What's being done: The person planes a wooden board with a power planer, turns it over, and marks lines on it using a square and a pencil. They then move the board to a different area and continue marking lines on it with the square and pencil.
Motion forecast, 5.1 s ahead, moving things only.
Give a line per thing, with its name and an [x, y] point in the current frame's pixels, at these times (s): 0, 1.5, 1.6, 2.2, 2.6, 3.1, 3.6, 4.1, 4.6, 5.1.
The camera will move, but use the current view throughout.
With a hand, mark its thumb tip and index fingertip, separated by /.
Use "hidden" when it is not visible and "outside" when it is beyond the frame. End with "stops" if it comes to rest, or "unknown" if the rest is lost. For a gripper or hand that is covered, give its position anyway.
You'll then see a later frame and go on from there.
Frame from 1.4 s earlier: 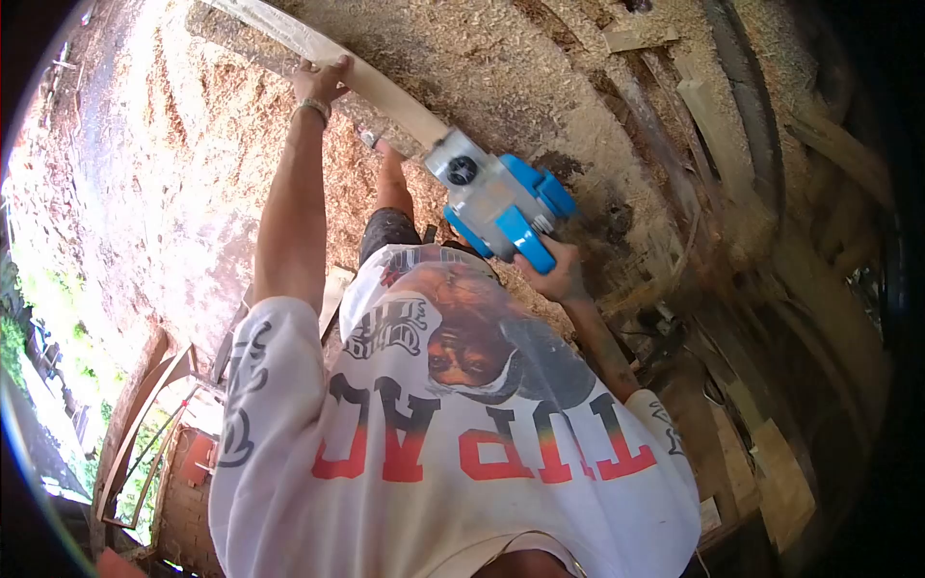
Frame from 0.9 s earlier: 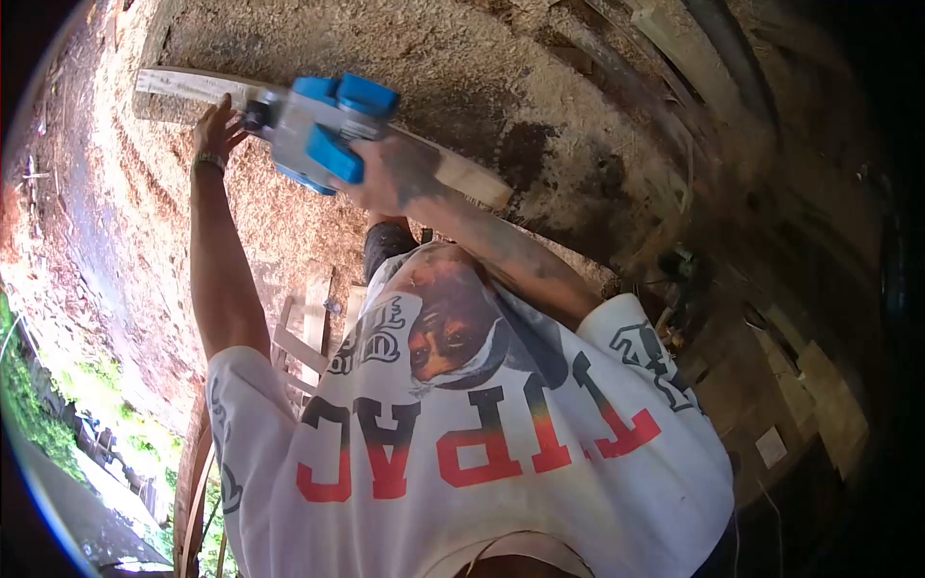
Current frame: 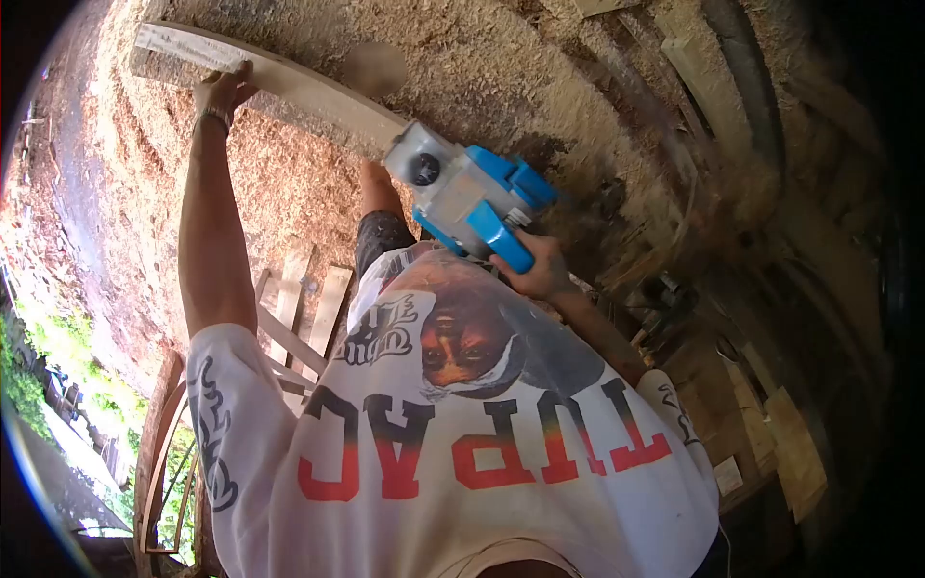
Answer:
blue and grey power planer: [470, 198] [89, 76] [141, 100] [463, 201] [177, 107] [75, 86] [393, 172] [623, 341] [589, 345] [582, 308]
long pale wooden board: [303, 90] [31, 195] [31, 195] [254, 84] [307, 57] [307, 57] [307, 57] [344, 46] [373, 72] [359, 95]
left hand: [246, 62]/[244, 63] [211, 153]/[234, 144] [213, 135]/[230, 128] [252, 68]/[234, 75] [183, 128]/[196, 123] [182, 153]/[198, 144] [195, 102]/[191, 97] [291, 5]/[214, 20] outside/[217, 16] [270, 39]/[209, 47]
right hand: [494, 258]/[502, 241] [82, 113]/[112, 81] [147, 150]/[180, 109] [498, 271]/[509, 259] [192, 152]/[222, 133] [69, 95]/[88, 81] [438, 252]/[461, 241] [625, 385]/[630, 390] [600, 382]/[603, 396] [587, 364]/[596, 359]

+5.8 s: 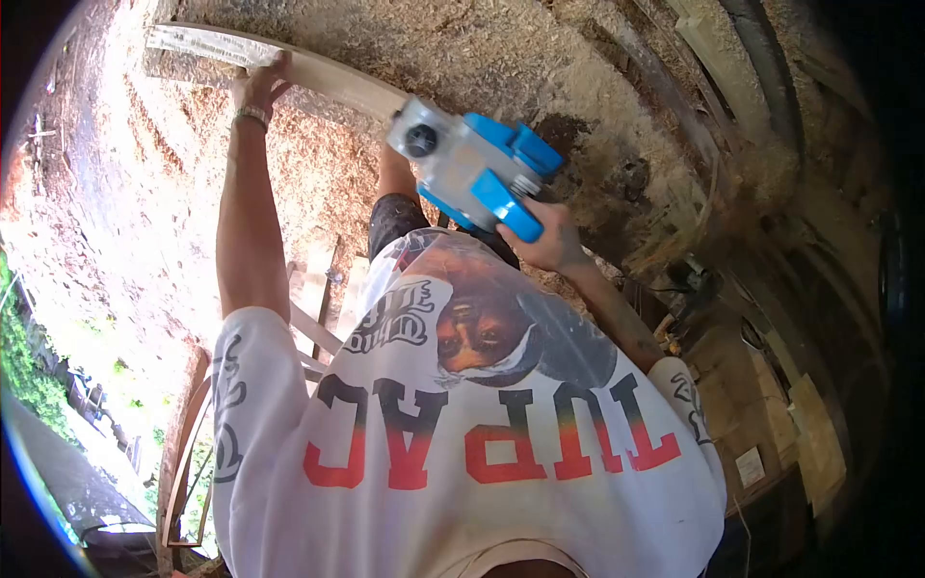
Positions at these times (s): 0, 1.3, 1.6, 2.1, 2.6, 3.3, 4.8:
blue and grey power planer: [470, 171] [465, 157] [350, 109] [109, 108] [56, 137] [671, 308] [631, 337]
long pale wooden board: [315, 75] [307, 73] [266, 61] [216, 74] [216, 74] [457, 158] [333, 119]
left hand: [285, 60]/[245, 62] [251, 46]/[207, 40] [249, 43]/[193, 40] [179, 63]/[185, 51] [224, 128]/[234, 120] [494, 183]/[490, 140] [369, 242]/[368, 225]
right hand: [503, 228]/[509, 212] [502, 225]/[512, 211] [417, 180]/[435, 170] [238, 116]/[270, 100] [180, 102]/[203, 68] [628, 299]/[644, 277] [508, 211]/[504, 187]

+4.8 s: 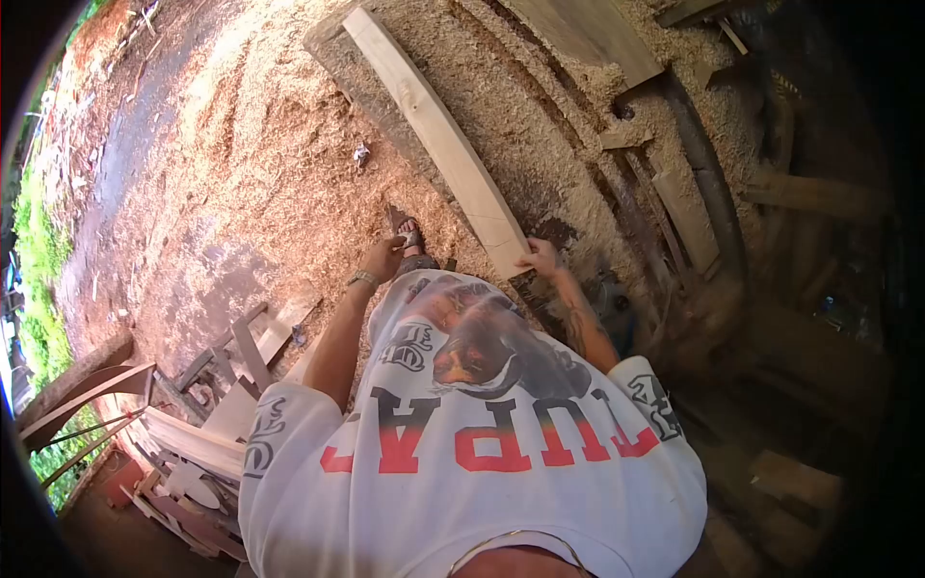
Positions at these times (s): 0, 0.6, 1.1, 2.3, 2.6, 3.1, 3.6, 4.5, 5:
blue and grey power planer: [613, 311] [613, 311] [613, 311] [613, 311] [613, 311] [644, 289] [610, 312] [558, 262] [545, 230]
long pale wooden board: [441, 142] [431, 126] [432, 81] [487, 128] [457, 133] [465, 156] [464, 165] [468, 169] [478, 155]
left hand: [403, 251]/[405, 241] [402, 188]/[461, 169] [334, 101]/[414, 83] [434, 198]/[454, 179] [449, 212]/[449, 199] [442, 110]/[422, 112] [438, 110]/[397, 115] [435, 115]/[401, 113] [451, 113]/[412, 106]
right hand: [517, 259]/[516, 248] [502, 267]/[489, 210] [406, 171]/[401, 152] [540, 219]/[500, 204] [530, 264]/[536, 241] [597, 295]/[610, 290] [612, 349]/[600, 355] [568, 311]/[567, 323] [555, 286]/[555, 296]

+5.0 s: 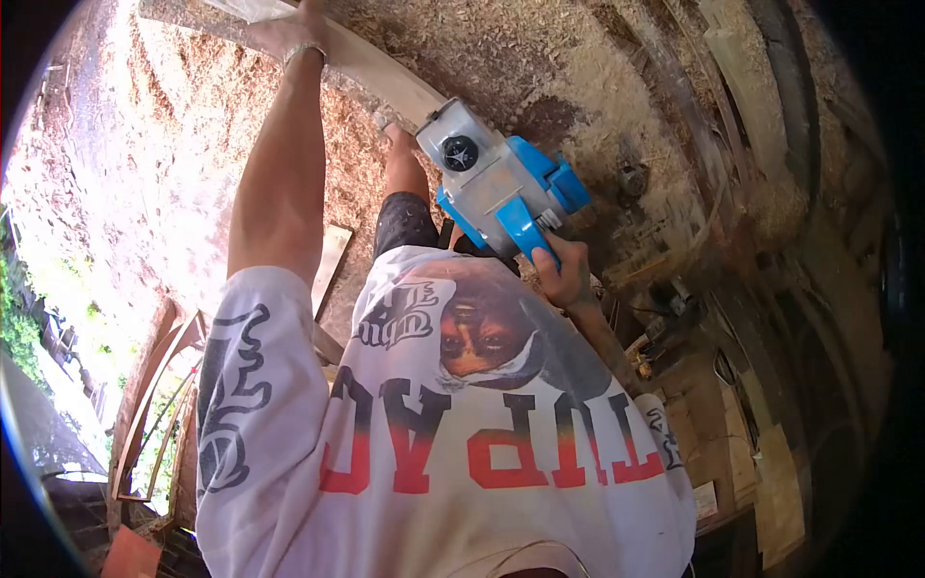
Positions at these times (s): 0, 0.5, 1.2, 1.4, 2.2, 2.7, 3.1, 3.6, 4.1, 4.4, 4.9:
blue and grey power planer: [496, 184] [447, 142] [266, 26] [234, 12] outside hidden outside [574, 281] [630, 301] [648, 283] [639, 243]
long pale wooden board: [354, 61] [326, 43] outside outside outside outside outside [304, 33] [426, 111] [433, 119] [386, 110]
left hand: outside/[254, 20] [310, 2]/[269, 23] outside outside [175, 1]/[161, 17] [161, 9]/[162, 6] [180, 4]/[179, 12] outside [496, 179]/[462, 125] [479, 184]/[471, 133] [463, 202]/[483, 151]
right hand: [534, 248]/[540, 254] [480, 206]/[488, 211] [264, 61]/[291, 77] [224, 39]/[251, 52] [118, 5]/[148, 7] unknown

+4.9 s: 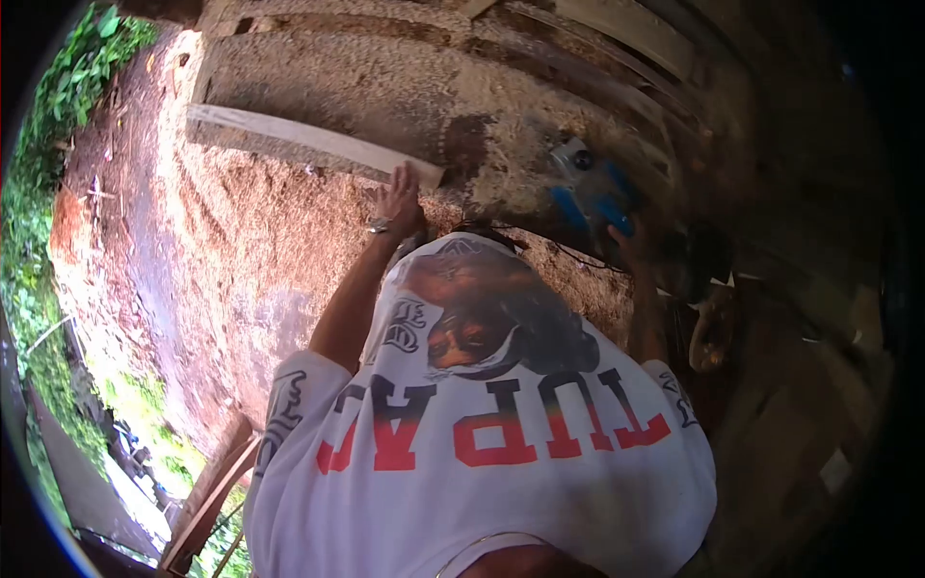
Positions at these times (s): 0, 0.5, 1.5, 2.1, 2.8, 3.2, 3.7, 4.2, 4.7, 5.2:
long pale wooden board: [318, 140] [291, 142] [127, 255] [111, 263] [119, 236] [128, 226] [138, 238] [225, 205] [310, 144] [323, 154]
left hand: [415, 207]/[411, 165] [385, 229]/[392, 213] [133, 253]/[156, 201] [116, 251]/[132, 203] [122, 228]/[108, 216] [127, 225]/[112, 209] [137, 234]/[148, 199] [205, 218]/[240, 187] [320, 189]/[323, 182] [327, 141]/[334, 146]
right hand: [610, 229]/[624, 213] [419, 187]/[423, 160] [143, 316]/[148, 284] [110, 315]/[118, 291] [106, 299]/[124, 270] [110, 295]/[126, 265] [113, 317]/[121, 294] [213, 262]/[229, 256] [424, 192]/[424, 171] [645, 221]/[649, 226]

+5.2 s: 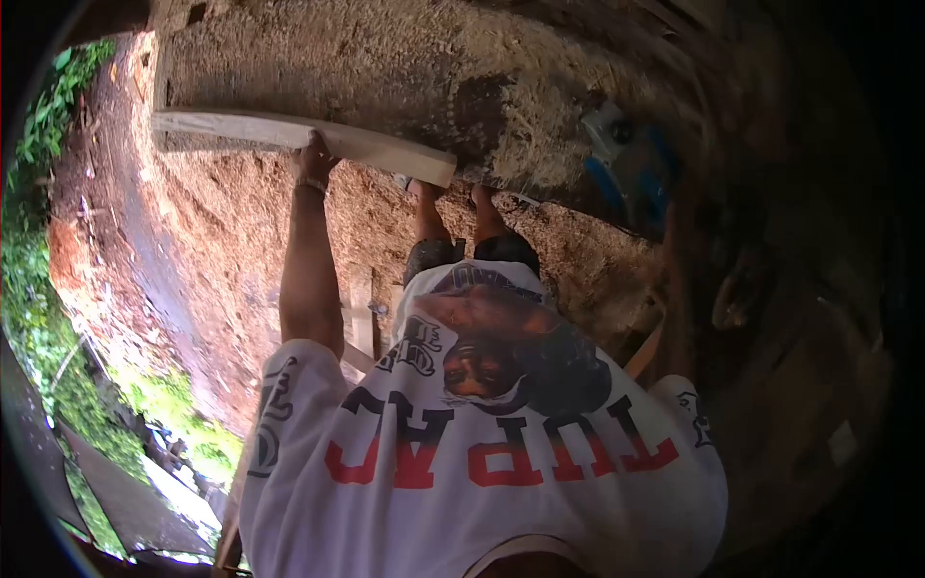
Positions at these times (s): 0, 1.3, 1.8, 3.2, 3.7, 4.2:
blue and grey power planer: [630, 166] [396, 177] [291, 153] [133, 132] [309, 149] [631, 191]
long pale wooden board: [311, 139] [318, 126] [288, 121] [264, 113] [264, 113] [306, 136]
left hand: [312, 126]/[322, 130] [281, 129]/[279, 132] [241, 126]/[246, 131] [252, 221]/[264, 220] [197, 140]/[179, 136] [346, 128]/[298, 124]
right hand: [687, 202]/[690, 204] [409, 224]/[423, 212] [288, 194]/[306, 182] [118, 161]/[134, 147] [313, 194]/[332, 166] [630, 243]/[640, 234]

